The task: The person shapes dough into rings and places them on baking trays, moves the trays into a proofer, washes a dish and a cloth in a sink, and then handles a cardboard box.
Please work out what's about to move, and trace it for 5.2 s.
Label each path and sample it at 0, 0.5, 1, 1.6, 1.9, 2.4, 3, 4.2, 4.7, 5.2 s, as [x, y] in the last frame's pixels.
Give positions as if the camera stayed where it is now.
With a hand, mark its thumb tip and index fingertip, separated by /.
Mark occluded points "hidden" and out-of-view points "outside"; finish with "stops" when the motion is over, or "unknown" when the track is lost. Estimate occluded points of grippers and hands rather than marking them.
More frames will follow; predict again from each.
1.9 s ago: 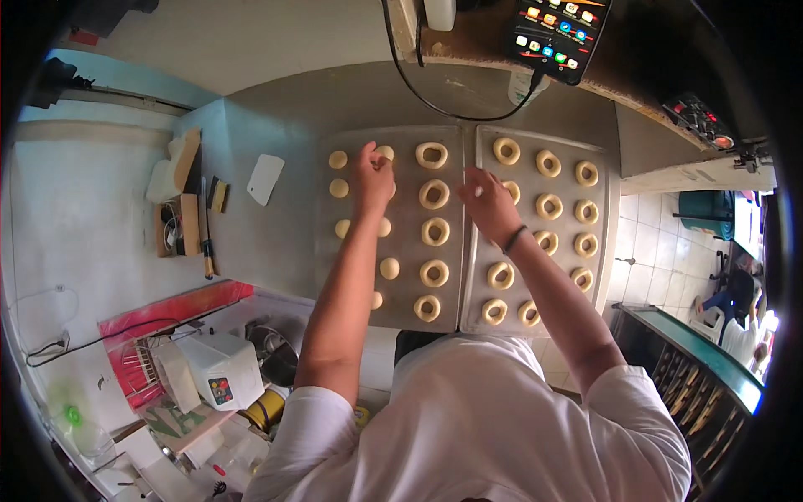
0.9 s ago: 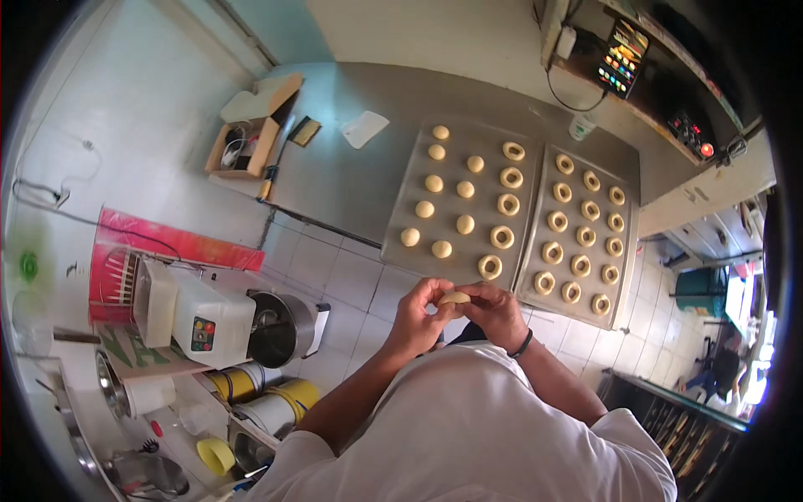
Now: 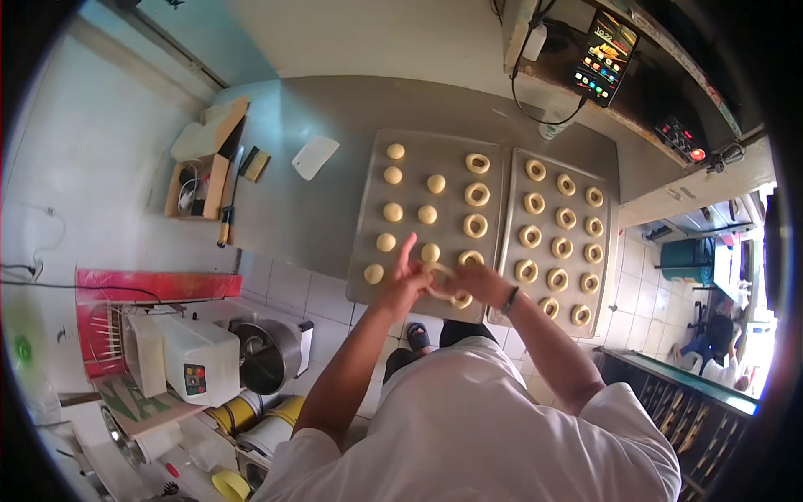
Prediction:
dough piece: [439, 276] [434, 158] stops
dough piece: [435, 183] [435, 183] [459, 222] [376, 340] [403, 347] [437, 220] [432, 187] stops
dough piece: [427, 215] [427, 215] [427, 215] [427, 215] [427, 215] [427, 215] [429, 216] [408, 346] [438, 236] [426, 219]
left hand: [428, 268]/[418, 237] [417, 165]/[406, 148] [461, 227]/[452, 217] [371, 341]/[367, 319] [389, 353]/[398, 329] [425, 226]/[403, 191] [427, 219]/[421, 211] [393, 356]/[399, 324] [424, 246]/[402, 204] [426, 251]/[419, 243]
right hand: [450, 286]/[448, 280] [455, 170]/[463, 164] [483, 252]/[480, 237] [392, 348]/[390, 338] [418, 349]/[410, 345] [447, 229]/[446, 231] [471, 252]/[473, 244] [423, 344]/[418, 340] [452, 242]/[446, 241] [471, 264]/[470, 255]

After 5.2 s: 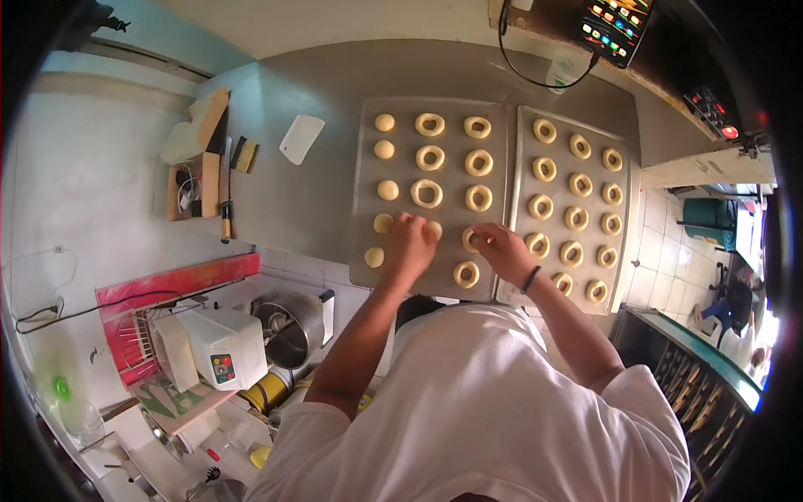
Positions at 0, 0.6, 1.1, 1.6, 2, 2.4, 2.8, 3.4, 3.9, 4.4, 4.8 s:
dough piece: [432, 231] [420, 308] [397, 347] [417, 316] [427, 243] [422, 228] stops
dough piece: [412, 263] [412, 263] [412, 263] [412, 263] [414, 264] [417, 265] [427, 291] [393, 340] [414, 333] [421, 263] [421, 262]
left hand: [431, 225]/[423, 217] [428, 303]/[421, 284] [387, 350]/[388, 316] [405, 303]/[404, 262] [413, 244]/[391, 205] [417, 261]/[411, 252] [425, 301]/[418, 282] [384, 339]/[372, 313] [391, 333]/[386, 289] [404, 266]/[392, 244] [376, 250]/[366, 248]
right hand: [479, 239]/[478, 228] [436, 306]/[430, 291] [407, 346]/[403, 340] [430, 318]/[428, 317] [434, 241]/[433, 230] [469, 264]/[469, 251] [434, 304]/[431, 285] [404, 351]/[407, 342] [426, 336]/[425, 330] [438, 272]/[444, 251] [430, 276]/[422, 260]

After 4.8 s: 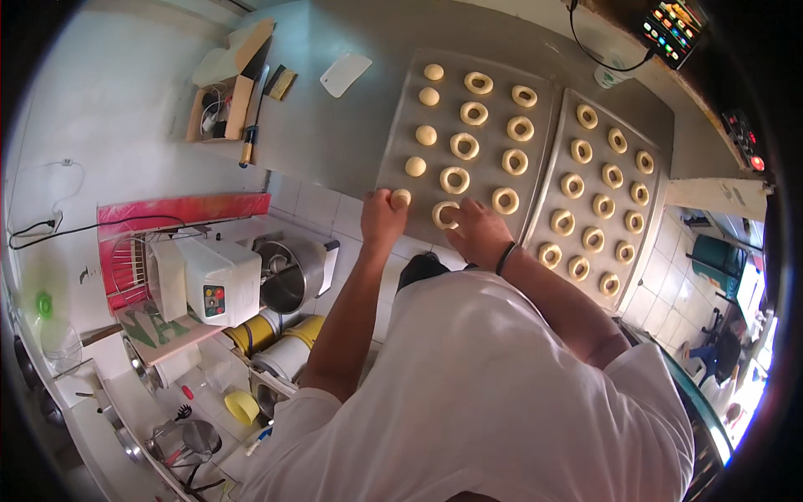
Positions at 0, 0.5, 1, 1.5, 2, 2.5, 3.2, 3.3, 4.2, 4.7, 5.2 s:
dough piece: [399, 198] [447, 235] [369, 271] [378, 278] [401, 204] stops
dough piece: [415, 166] [415, 166] [415, 166] [415, 166] [415, 166] [431, 173] [353, 257] [351, 262] [402, 188] [411, 163] [411, 163]
dough piece: [425, 134] [425, 134] [425, 134] [425, 134] [425, 134] [425, 134] [425, 134] [425, 134] [425, 134] [429, 137] [411, 234]
left hand: [400, 196]/[390, 194] [452, 237]/[449, 223] [359, 266]/[350, 239] [357, 268]/[358, 226] [383, 205]/[376, 180] [429, 171]/[421, 168] [352, 256]/[353, 227] [351, 257]/[354, 229] [389, 189]/[374, 142] [424, 142]/[412, 132] [415, 237]/[414, 219]
right hand: [453, 231]/[447, 213] [459, 246]/[454, 227] [389, 281]/[390, 270] [390, 282]/[392, 277] [422, 219]/[433, 200] [449, 203]/[450, 188] [379, 265]/[381, 254] [374, 273]/[376, 264] [412, 190]/[409, 186] [453, 217]/[459, 193] [420, 247]/[421, 225]

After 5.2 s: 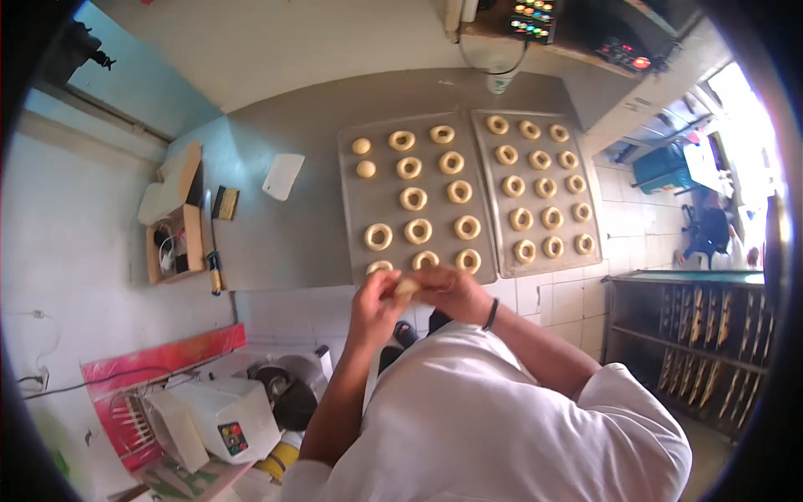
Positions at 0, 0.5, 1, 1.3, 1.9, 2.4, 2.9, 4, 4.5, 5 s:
dough piece: [405, 289] [370, 344] [391, 306] [390, 222] [367, 201] stops
dough piece: [365, 168] [365, 168] [365, 168] [365, 168] [363, 181] [406, 281] [360, 340] [374, 177] [363, 169] [363, 169]
dough piece: [361, 147] [361, 147] [361, 147] [361, 147] [361, 147] [361, 147] [361, 147] [361, 147] [361, 152] [420, 269]
left hand: [408, 292]/[399, 277] [365, 337]/[354, 310] [372, 307]/[359, 269] [380, 235]/[351, 207] [359, 179]/[349, 179] [406, 286]/[397, 269] [358, 346]/[343, 327] [367, 181]/[338, 160] [354, 154]/[343, 155] [420, 272]/[410, 253]
right hand: [417, 298]/[408, 279] [384, 347]/[387, 338] [410, 308]/[407, 307] [404, 227]/[402, 226] [432, 243]/[428, 232] [414, 295]/[409, 279] [374, 348]/[367, 337] [388, 175]/[388, 182] [454, 233]/[451, 229] [433, 279]/[425, 263]

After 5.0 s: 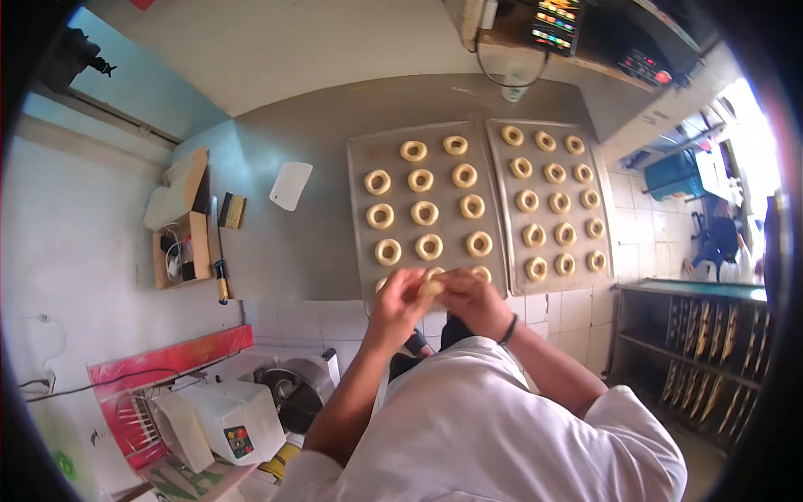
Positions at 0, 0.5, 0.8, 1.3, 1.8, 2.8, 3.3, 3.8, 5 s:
dough piece: [413, 151] [413, 151] [413, 151] [413, 151] [413, 151] [413, 151] [469, 147] [661, 219] [738, 334]
dough piece: [420, 181] [420, 181] [420, 181] [420, 181] [420, 181] [420, 181] [467, 172] [653, 231] [732, 335]
dough piece: [424, 213] [424, 213] [424, 213] [424, 213] [424, 213] [424, 213] [470, 205] [648, 252] [726, 337]
dough piece: [428, 246] [428, 246] [428, 246] [428, 246] [428, 246] [428, 246] [458, 232] [634, 265] [717, 336]
dough piece: [435, 274] [435, 274] [435, 274] [435, 274] [435, 274] [435, 274] [457, 264] [627, 294] [717, 346]
dough piece: [381, 286] [381, 286] [381, 286] [381, 286] [381, 286] [381, 286] [516, 287] [631, 281] [728, 322]
dough piece: [388, 252] [388, 252] [388, 252] [388, 252] [388, 252] [388, 252] [433, 235] [641, 254] [731, 319]
dough piece: [380, 216] [380, 216] [380, 216] [380, 216] [380, 216] [380, 216] [428, 203] [649, 231] [738, 316]
dough piece: [378, 182] [378, 182] [378, 182] [378, 182] [378, 182] [378, 182] [431, 169] [653, 213] [743, 317]
dough piece: [430, 289] [349, 356] [394, 336] [407, 257] [360, 153] [360, 153] [436, 145] [663, 203] [749, 317]
metal baking tray: [424, 213] [424, 213] [424, 213] [424, 213] [424, 213] [413, 210] [504, 228] [667, 282] [733, 348]
metal baking tray: [555, 201] [555, 201] [555, 201] [555, 201] [555, 201] [548, 205] [591, 262] [674, 349] [701, 420]
left hand: [430, 291]/[421, 272] [353, 358]/[338, 336] [378, 343]/[378, 316] [393, 242]/[383, 216] [339, 167]/[319, 157] [388, 282]/[394, 273] [433, 302]/[438, 273] [615, 309]/[619, 279] [712, 332]/[713, 327]
right hand: [443, 299]/[435, 282] [366, 354]/[359, 346] [401, 334]/[391, 330] [425, 253]/[428, 259] [388, 163]/[394, 158] [564, 276]/[563, 268] [593, 327]/[595, 312] [641, 391]/[648, 381] [669, 437]/[670, 438]

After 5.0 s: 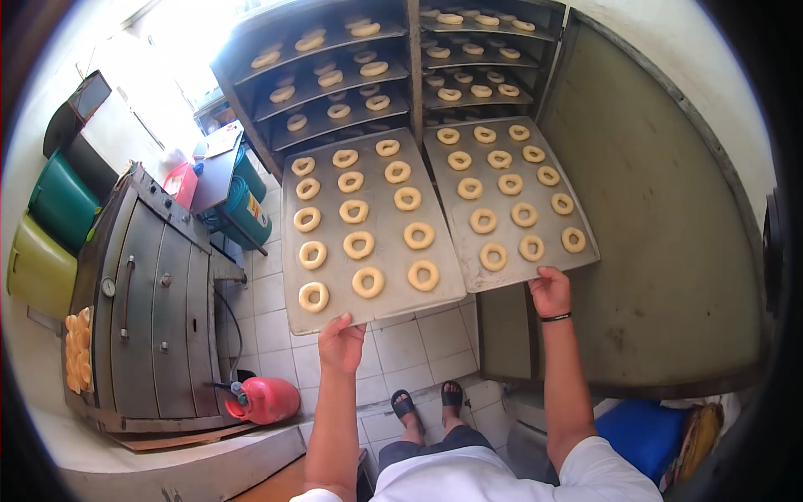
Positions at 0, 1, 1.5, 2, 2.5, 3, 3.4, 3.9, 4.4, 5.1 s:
dough piece: [368, 282] [339, 149] [349, 142] [349, 142] hidden hidden hidden hidden hidden hidden
dough piece: [314, 297] [303, 160] [312, 153] [312, 153] hidden hidden hidden hidden hidden hidden
metal baking tray: [359, 223] [340, 146] [349, 144] [349, 144] hidden hidden hidden hidden hidden hidden
metal baking tray: [509, 195] [474, 126] [474, 126] [474, 126] hidden hidden hidden hidden hidden hidden
green proofer cabinet door: [646, 220] [646, 220] [605, 248] [562, 243] [408, 134] [394, 119] [422, 104] [436, 113] [437, 114] [345, 117]
left hand: [347, 318]/[342, 292] [322, 167]/[320, 168] [396, 385]/[400, 388] [330, 429]/[332, 425] [314, 429]/[316, 426] [309, 257]/[309, 253] [322, 234]/[323, 234] [321, 230]/[321, 235] [325, 227]/[326, 232] [299, 234]/[306, 238]
right hand: [543, 267]/[545, 261] [514, 399]/[516, 394] [531, 394]/[535, 394] [438, 388]/[450, 374] [439, 385]/[444, 369] [379, 307]/[382, 299] [349, 253]/[346, 249] [352, 223]/[336, 228] [350, 221]/[333, 227] [348, 239]/[347, 239]

